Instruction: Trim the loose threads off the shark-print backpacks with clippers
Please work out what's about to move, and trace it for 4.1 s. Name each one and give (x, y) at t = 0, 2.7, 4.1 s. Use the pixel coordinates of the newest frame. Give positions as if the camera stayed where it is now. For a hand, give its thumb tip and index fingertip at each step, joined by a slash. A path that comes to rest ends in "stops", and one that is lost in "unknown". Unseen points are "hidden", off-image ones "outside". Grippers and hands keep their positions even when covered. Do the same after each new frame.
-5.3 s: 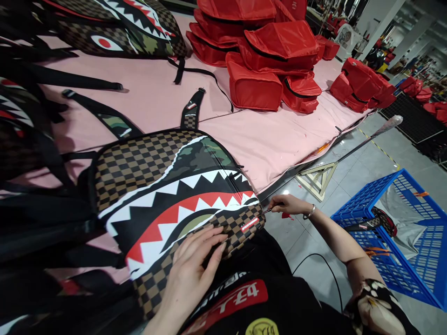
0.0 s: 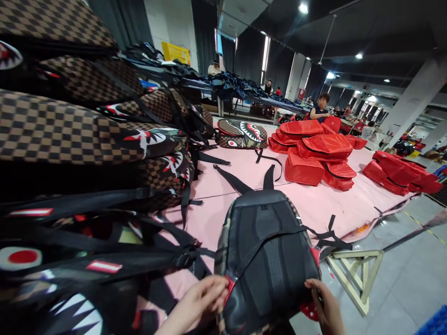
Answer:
small black thread clippers: (316, 298) outside outside
left hand: (228, 278)/(230, 285) outside (229, 310)/(227, 326)
right hand: (313, 292)/(307, 284) outside outside

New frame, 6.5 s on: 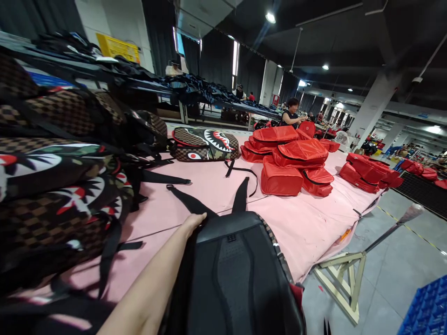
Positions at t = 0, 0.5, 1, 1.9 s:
shark-print checkered backpack: (234, 308) (234, 303) (235, 317) (235, 308)

